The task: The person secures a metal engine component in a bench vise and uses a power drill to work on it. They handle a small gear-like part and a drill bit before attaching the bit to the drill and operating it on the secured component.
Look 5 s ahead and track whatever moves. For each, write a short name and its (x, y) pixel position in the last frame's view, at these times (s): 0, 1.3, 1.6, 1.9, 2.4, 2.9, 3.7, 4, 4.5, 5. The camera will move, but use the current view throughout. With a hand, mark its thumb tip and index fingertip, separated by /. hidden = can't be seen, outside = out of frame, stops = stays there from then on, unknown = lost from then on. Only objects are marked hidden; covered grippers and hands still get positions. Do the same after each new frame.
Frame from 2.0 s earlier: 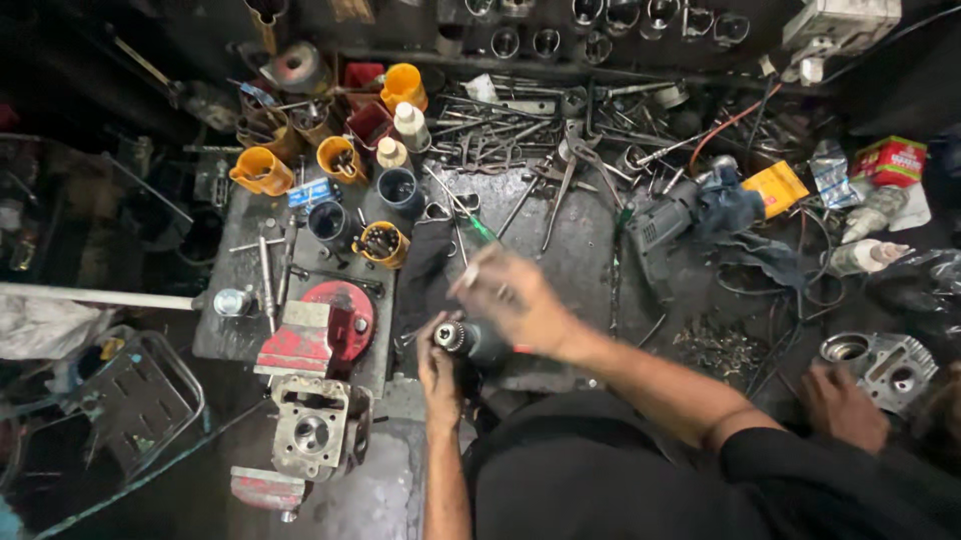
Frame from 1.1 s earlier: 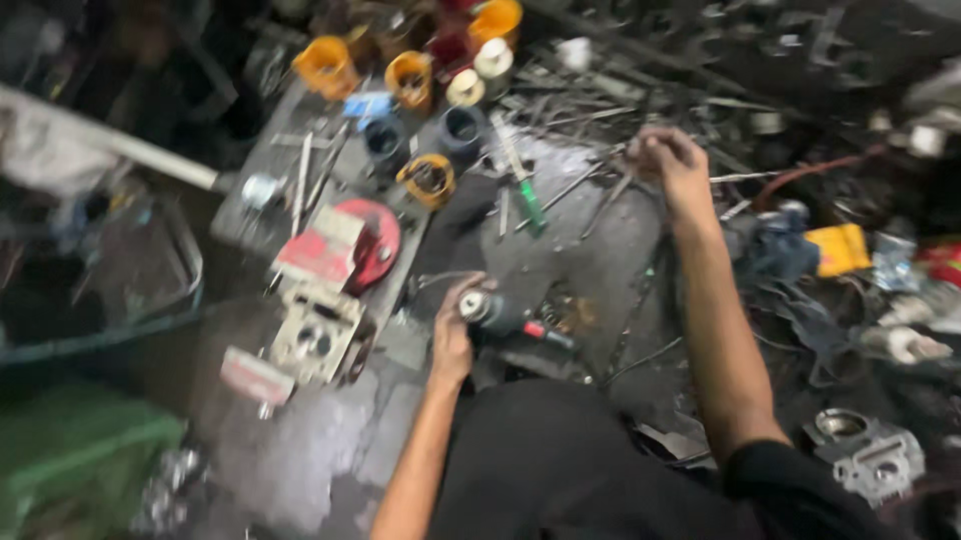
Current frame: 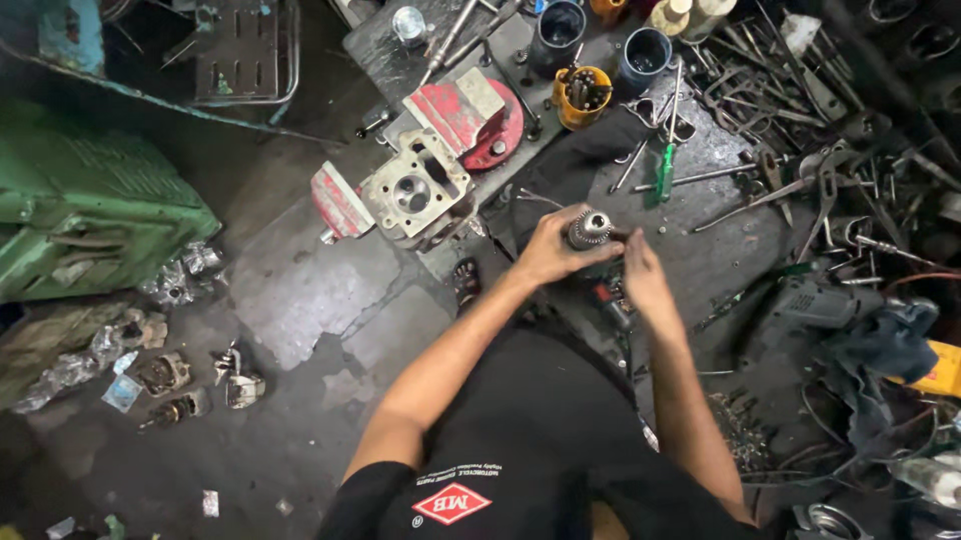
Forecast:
dark teal power drill: (596, 252) (499, 300) (501, 296) (502, 287) (497, 274) stops
left hand: (614, 251)/(602, 225) (489, 262)/(481, 265) (491, 256)/(485, 256) (493, 245)/(485, 246) (490, 236)/(482, 238) (478, 223)/(479, 229) (482, 215)/(482, 227) (480, 216)/(484, 227) (487, 265)/(480, 239) (481, 263)/(476, 236)
right hand: (629, 237)/(614, 233) (522, 337)/(516, 309) (523, 326)/(525, 285) (517, 323)/(519, 286) (520, 311)/(520, 308) (515, 310)/(516, 316) (507, 311)/(518, 311) (513, 308)/(520, 312) (513, 308)/(523, 311) (518, 303)/(515, 290)

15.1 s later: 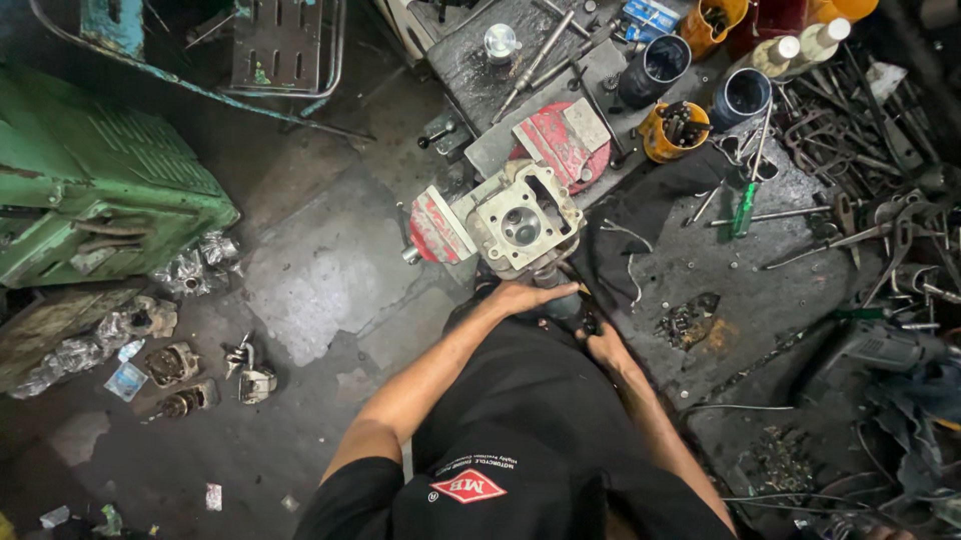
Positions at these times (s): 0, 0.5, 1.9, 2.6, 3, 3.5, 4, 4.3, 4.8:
right hand: (575, 328)/(580, 301) (577, 330)/(582, 297) (577, 329)/(580, 291) (576, 328)/(578, 289) (575, 321)/(577, 284) (577, 319)/(571, 286) (577, 315)/(578, 277) (576, 319)/(571, 285) (573, 319)/(572, 284)

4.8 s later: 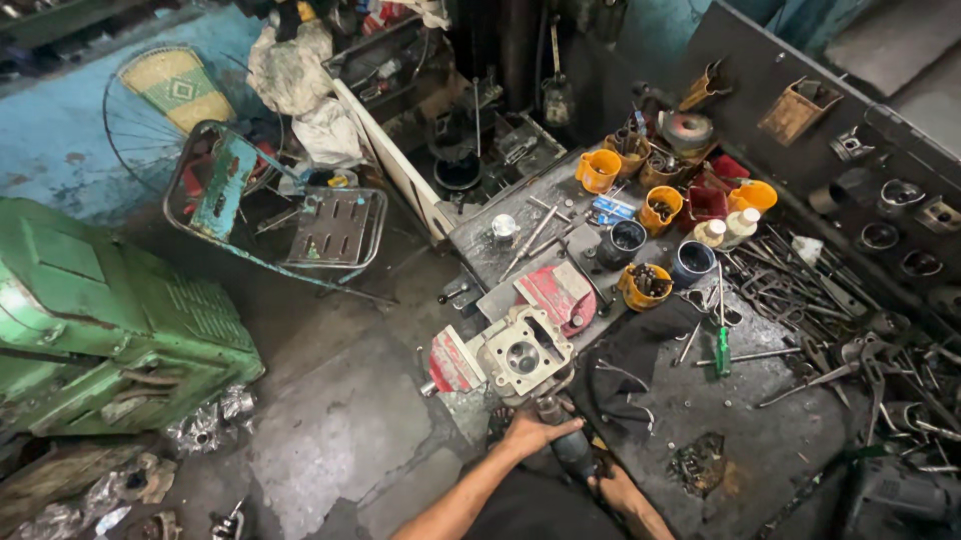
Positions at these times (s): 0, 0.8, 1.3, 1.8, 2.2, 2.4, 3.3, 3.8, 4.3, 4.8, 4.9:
black cloth with white strings: (631, 353) (631, 353) (631, 353) (631, 353) (631, 353) (631, 353) (646, 347) (760, 342) (795, 319) stops
right hand: (583, 472)/(580, 435) (583, 472)/(577, 440) (592, 451)/(582, 452) (585, 447)/(576, 453) (590, 453)/(576, 454) (589, 452)/(580, 459) (601, 408)/(630, 378) (793, 388)/(806, 365) (610, 460)/(607, 447) (574, 467)/(571, 452) (573, 468)/(575, 444)

